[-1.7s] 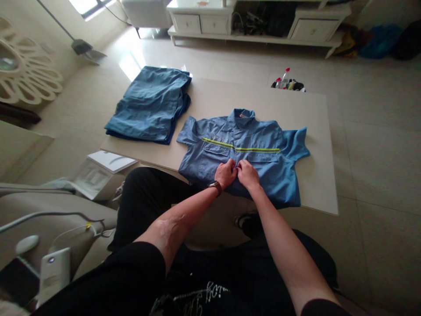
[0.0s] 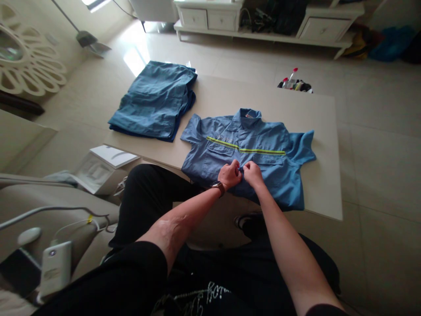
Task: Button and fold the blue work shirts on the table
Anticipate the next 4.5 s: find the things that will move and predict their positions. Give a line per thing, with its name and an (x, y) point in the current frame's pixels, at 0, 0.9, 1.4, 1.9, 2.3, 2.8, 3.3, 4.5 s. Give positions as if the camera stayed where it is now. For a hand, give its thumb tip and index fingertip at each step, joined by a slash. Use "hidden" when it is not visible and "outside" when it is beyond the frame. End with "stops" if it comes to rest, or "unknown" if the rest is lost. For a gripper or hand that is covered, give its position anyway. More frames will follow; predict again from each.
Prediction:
light blue short-sleeved work shirt with a thin yellow stripe: (242, 160) (244, 170) stops
left hand: (238, 173)/(240, 168) (239, 194)/(245, 182) (238, 165)/(240, 163) (246, 167)/(247, 165) (247, 166)/(246, 166) (245, 166)/(245, 166) (244, 166)/(246, 166) (243, 166)/(243, 162)
right hand: (245, 167)/(243, 168) (240, 168)/(238, 165) (249, 166)/(251, 160) (252, 166)/(251, 163) (251, 165)/(249, 161) (250, 164)/(246, 164) stops

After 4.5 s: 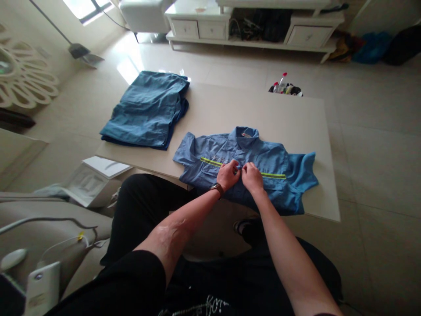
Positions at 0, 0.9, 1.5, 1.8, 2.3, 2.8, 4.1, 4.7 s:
left hand: (239, 171)/(239, 166) (240, 171)/(240, 168) (240, 170)/(237, 174) (239, 170)/(237, 173) (239, 171)/(238, 173) (241, 171)/(240, 167) (212, 171)/(221, 162) (213, 170)/(220, 162)
right hand: (243, 169)/(241, 170) (245, 168)/(243, 168) (243, 168)/(241, 169) (242, 168)/(241, 169) (243, 167)/(245, 169) (246, 167)/(247, 168) (259, 143)/(262, 145) (249, 155)/(251, 147)

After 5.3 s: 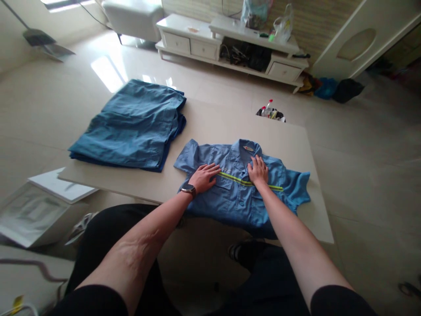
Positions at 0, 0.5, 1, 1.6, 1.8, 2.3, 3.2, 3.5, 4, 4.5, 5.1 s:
light blue short-sleeved work shirt with a thin yellow stripe: (238, 187) (235, 174) (233, 176) (232, 172) (231, 168) (229, 176) (230, 171) stops
left hand: (215, 178)/(222, 170) (215, 154)/(221, 148) (217, 167)/(223, 154) (216, 181)/(214, 163) (217, 173)/(214, 155) (210, 190)/(213, 164) (227, 189)/(236, 175) (228, 191)/(237, 177) (226, 187)/(232, 175) (222, 180)/(227, 172) (218, 174)/(219, 167)
right hand: (249, 164)/(251, 157) (248, 142)/(249, 137) (248, 209)/(249, 197) (247, 193)/(250, 182) (247, 182)/(250, 172) (243, 197)/(247, 185) unknown

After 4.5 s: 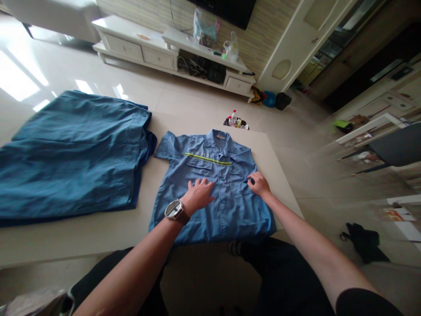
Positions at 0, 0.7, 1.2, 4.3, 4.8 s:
light blue short-sleeved work shirt with a thin yellow stripe: (217, 185) (217, 185) (216, 184) (228, 206) (219, 204)
left hand: (212, 198)/(214, 187) (206, 192)/(205, 184) unknown
right hand: (248, 179)/(246, 178) (246, 184)/(246, 185) (221, 199)/(219, 200) (273, 182)/(275, 176) (245, 214)/(242, 201)

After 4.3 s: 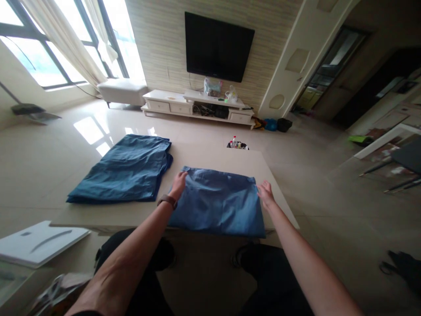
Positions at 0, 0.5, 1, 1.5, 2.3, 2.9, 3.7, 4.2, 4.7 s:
light blue short-sleeved work shirt with a thin yellow stripe: (218, 202) (215, 204) (219, 197) (252, 177) (262, 176) stops
light blue work shirt with a double yellow stripe: (126, 168) (126, 168) (126, 168) (126, 168) (126, 168) (124, 169) (122, 119) (205, 208) (236, 213)
left hand: (186, 172)/(188, 170) (192, 204)/(193, 194) (200, 207)/(206, 196) (213, 196)/(220, 194) (201, 198)/(206, 196) (157, 193)/(160, 191) unknown
right hand: (257, 184)/(260, 181) (238, 215)/(236, 205) (231, 212)/(229, 203) (247, 184)/(251, 181) (244, 181)/(249, 178) (247, 180)/(248, 176) (249, 210)/(252, 192) (218, 180)/(221, 190) (296, 120)/(278, 135)

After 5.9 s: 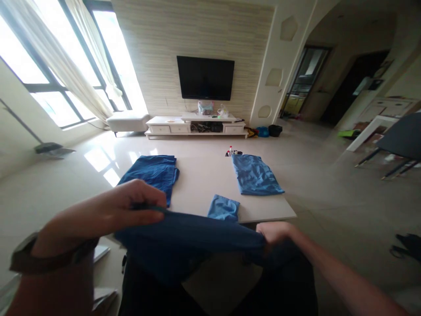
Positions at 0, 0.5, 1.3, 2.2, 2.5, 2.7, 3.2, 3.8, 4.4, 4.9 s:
light blue work shirt with a double yellow stripe: (191, 239) (213, 170) (204, 187) (199, 184) (200, 179) (201, 178) (202, 178) (201, 177) (201, 177) (202, 182)
right hand: (265, 260)/(264, 251) (258, 103)/(261, 113) (241, 204)/(240, 205) (209, 218)/(209, 219) (209, 194)/(211, 196) (209, 190)/(211, 193) (211, 190)/(212, 193) (207, 188)/(211, 192) (216, 187)/(218, 190) (208, 203)/(206, 200)

